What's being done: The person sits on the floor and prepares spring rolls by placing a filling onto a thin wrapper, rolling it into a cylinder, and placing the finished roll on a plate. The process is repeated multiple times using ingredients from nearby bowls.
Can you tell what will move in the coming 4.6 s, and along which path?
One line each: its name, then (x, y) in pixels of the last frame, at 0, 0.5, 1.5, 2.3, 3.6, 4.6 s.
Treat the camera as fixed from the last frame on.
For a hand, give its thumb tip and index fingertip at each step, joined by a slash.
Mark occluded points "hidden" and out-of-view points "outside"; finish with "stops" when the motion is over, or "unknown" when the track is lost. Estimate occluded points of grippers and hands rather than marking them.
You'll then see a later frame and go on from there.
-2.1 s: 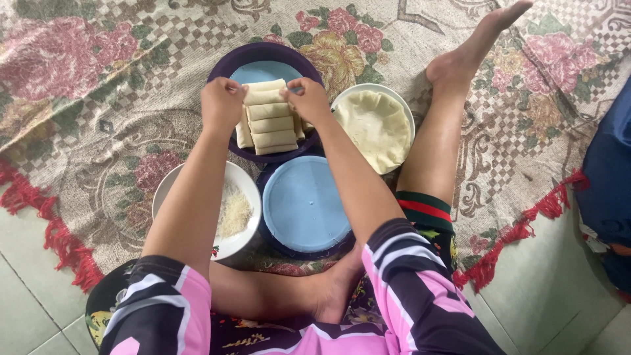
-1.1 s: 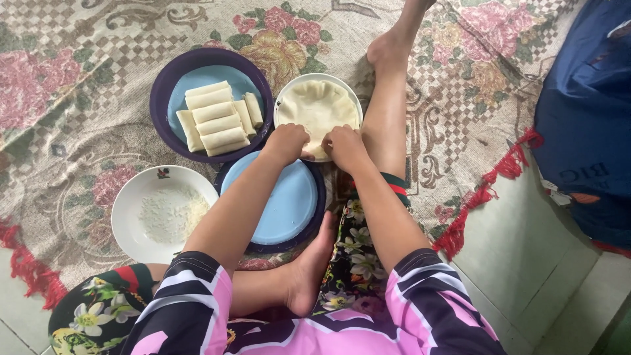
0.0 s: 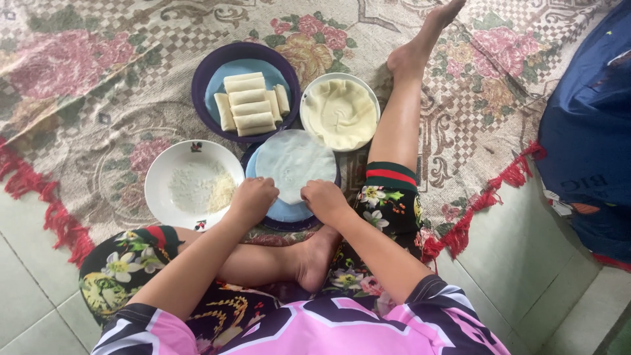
thin round wrapper: (295, 165) (289, 174) stops
left hand: (271, 198)/(269, 199) (278, 209)/(274, 210) (273, 202)/(265, 174) (292, 219)/(278, 193) (218, 195)/(209, 189) (209, 196)/(206, 188)
right hand: (307, 200)/(308, 200) (301, 200)/(302, 185) (282, 206)/(277, 190) (286, 189)/(276, 167) (225, 184)/(229, 188) (226, 176)/(223, 177)

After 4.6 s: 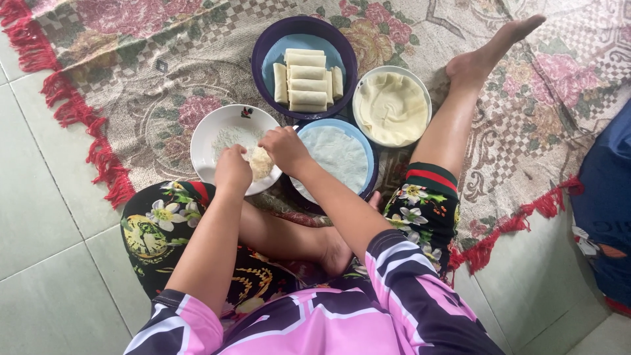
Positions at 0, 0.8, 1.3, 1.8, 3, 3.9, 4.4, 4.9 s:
portion of grated filling: (254, 160) (256, 164) (256, 164) (254, 153) (326, 185) stops
left hand: (245, 163)/(243, 155) (259, 174)/(249, 163) (251, 170)/(254, 170) (250, 157)/(251, 153) (320, 187)/(324, 181) (313, 195)/(318, 177) (315, 191)/(322, 176) (317, 183)/(319, 175)
right hand: (266, 147)/(263, 147) (264, 163)/(262, 158) (260, 163)/(263, 161) (255, 154)/(254, 152) (329, 185)/(327, 182) (321, 194)/(324, 181) (322, 190)/(325, 183) (324, 189)/(327, 167)

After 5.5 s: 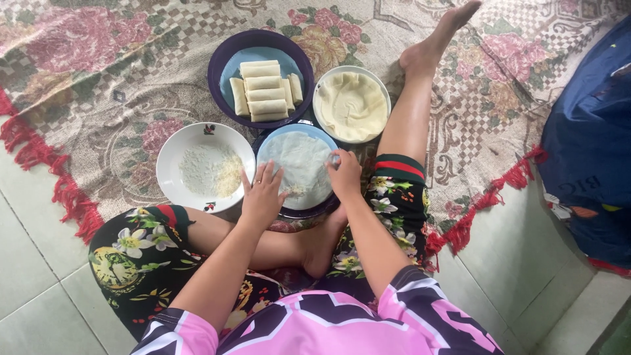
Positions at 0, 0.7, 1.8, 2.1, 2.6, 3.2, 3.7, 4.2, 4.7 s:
portion of grated filling: hidden hidden hidden (227, 178) (230, 179) (226, 168) (274, 152) (297, 184) (297, 183)
left hand: (287, 195)/(282, 170) (298, 194)/(295, 178) (216, 180)/(210, 174) (226, 183)/(218, 173) (223, 182)/(226, 182) (219, 170)/(220, 168) (268, 157)/(269, 149) (295, 188)/(294, 181) (295, 187)/(292, 182)
right hand: (327, 163)/(332, 155) (313, 175)/(303, 174) (220, 179)/(221, 178) (233, 182)/(232, 178) (231, 179)/(235, 177) (227, 168)/(223, 162) (271, 152)/(269, 146) (306, 181)/(300, 177) (299, 185)/(293, 175)

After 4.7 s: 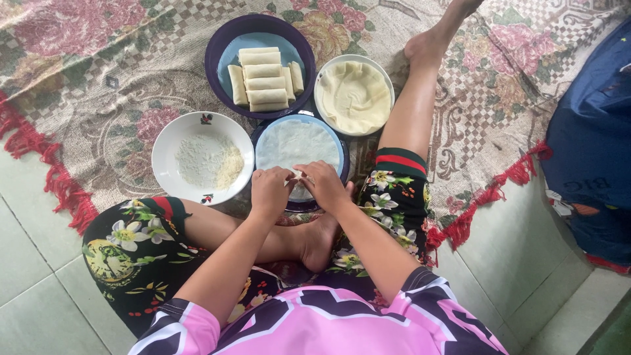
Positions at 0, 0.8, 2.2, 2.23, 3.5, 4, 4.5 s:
left hand: (295, 182)/(292, 176) (297, 191)/(297, 167) (297, 189)/(294, 178) (296, 188)/(293, 177) (223, 184)/(220, 173) (218, 184)/(214, 173) (219, 174)/(218, 178)
right hand: (299, 179)/(293, 169) (311, 185)/(306, 169) (307, 176)/(306, 175) (306, 178)/(306, 174) (231, 174)/(230, 171) (226, 178)/(227, 173) (221, 172)/(219, 172)

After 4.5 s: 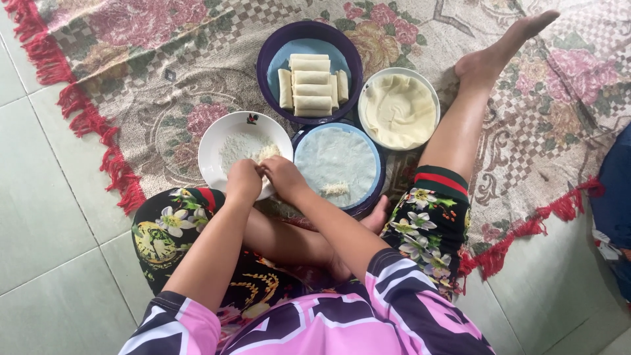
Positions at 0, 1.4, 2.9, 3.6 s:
portion of grated filling: (262, 172) (337, 169) (336, 185) (340, 186)
left hand: (260, 171)/(258, 175) (334, 176)/(337, 172) (333, 192)/(335, 180) (333, 192)/(336, 179)
right hand: (262, 170)/(260, 169) (338, 170)/(338, 164) (342, 189)/(338, 178) (344, 195)/(341, 179)

